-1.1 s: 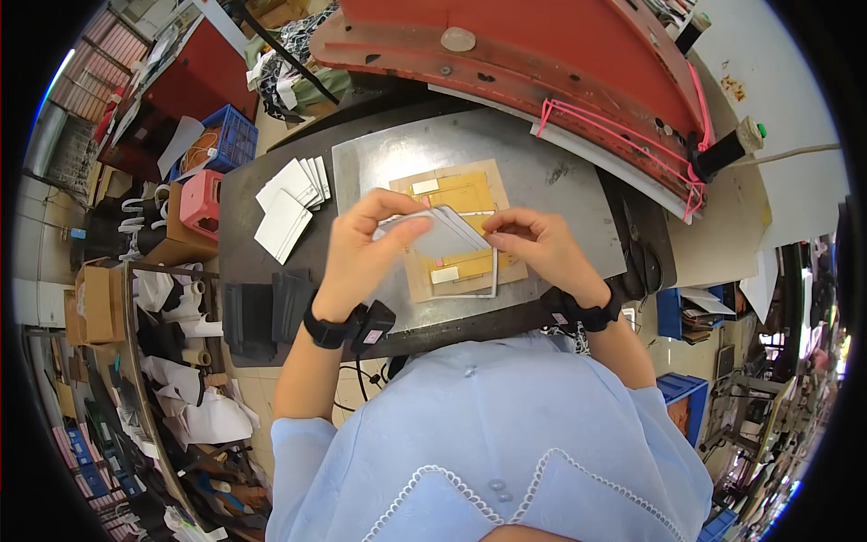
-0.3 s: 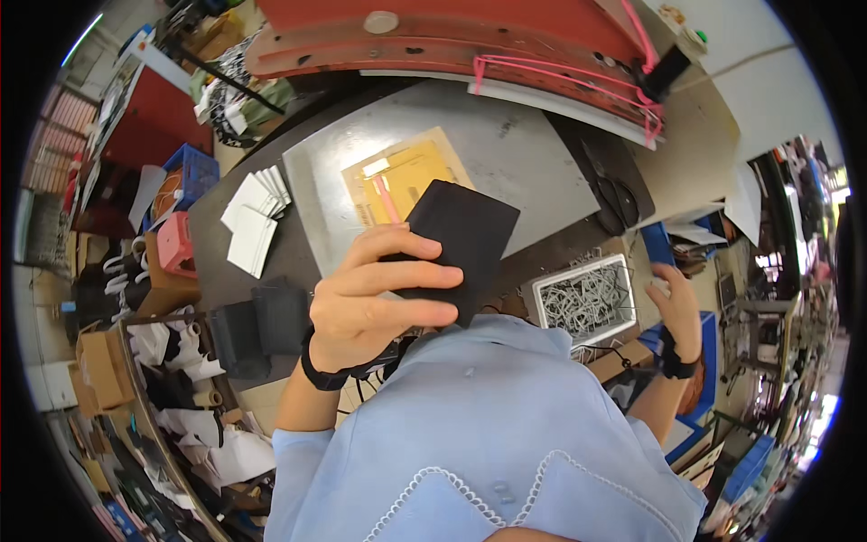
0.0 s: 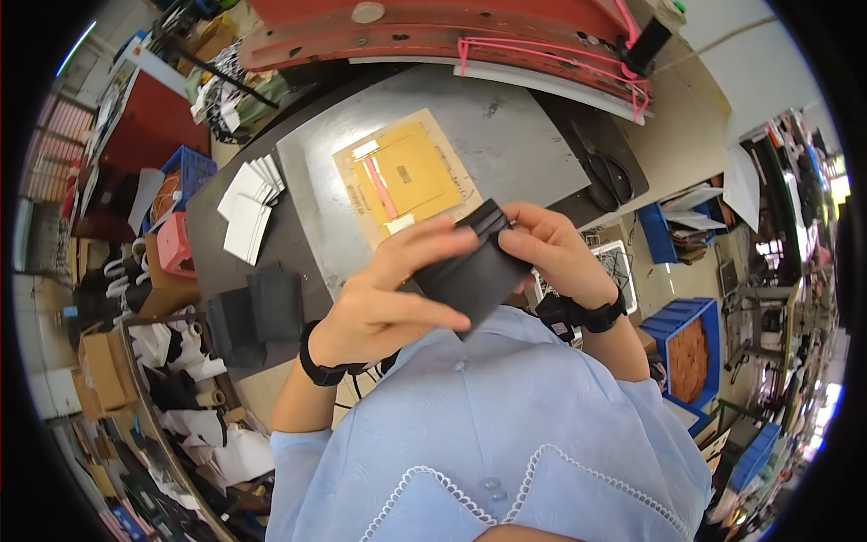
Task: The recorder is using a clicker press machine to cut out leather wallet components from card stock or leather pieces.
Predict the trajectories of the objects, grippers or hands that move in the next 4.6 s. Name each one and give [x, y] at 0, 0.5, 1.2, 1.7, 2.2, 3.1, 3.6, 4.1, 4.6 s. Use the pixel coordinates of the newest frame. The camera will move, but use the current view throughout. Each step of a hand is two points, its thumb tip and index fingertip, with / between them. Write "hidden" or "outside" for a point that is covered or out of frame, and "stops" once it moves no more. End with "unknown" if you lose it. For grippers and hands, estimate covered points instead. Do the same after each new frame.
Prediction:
black leather card holder: [474, 268] [425, 251] [393, 267] [272, 307] stops
white-backed wallet panel: [245, 228] [245, 228] [245, 228] [245, 228] [253, 221] [425, 180] [406, 178] stops
left hand: [438, 309]/[463, 297] [384, 266]/[382, 244] [354, 279]/[352, 262] [278, 333]/[248, 326] [261, 245]/[228, 223] [381, 227]/[371, 207] [399, 220]/[385, 187] stops
right hand: [506, 232]/[482, 235] [463, 237]/[449, 222] [425, 241]/[420, 237] [394, 240]/[380, 223] [402, 235]/[391, 227] [455, 179]/[449, 176] [439, 178]/[436, 154] stops

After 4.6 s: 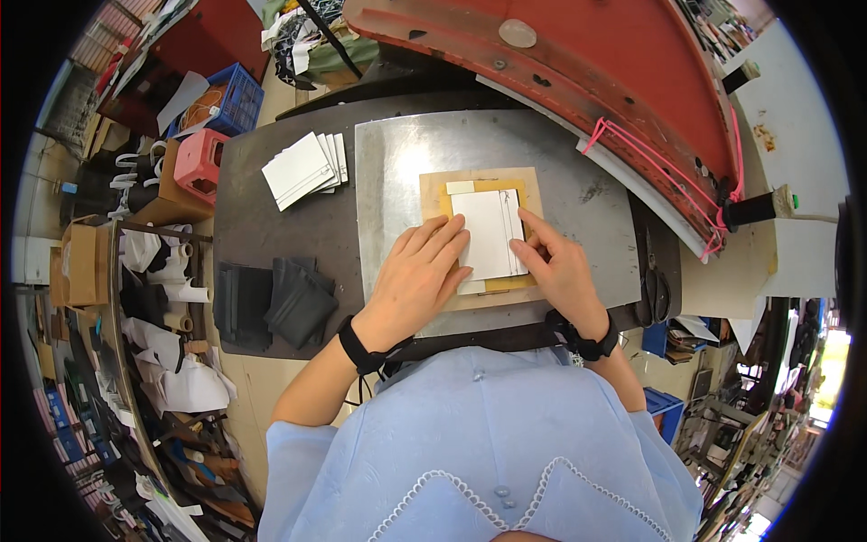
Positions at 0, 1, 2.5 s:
left hand: [462, 272]/[465, 234] [465, 264]/[468, 226] [473, 245]/[475, 192]
right hand: [515, 247]/[521, 215] [515, 243]/[520, 214] [754, 196]/[763, 191]

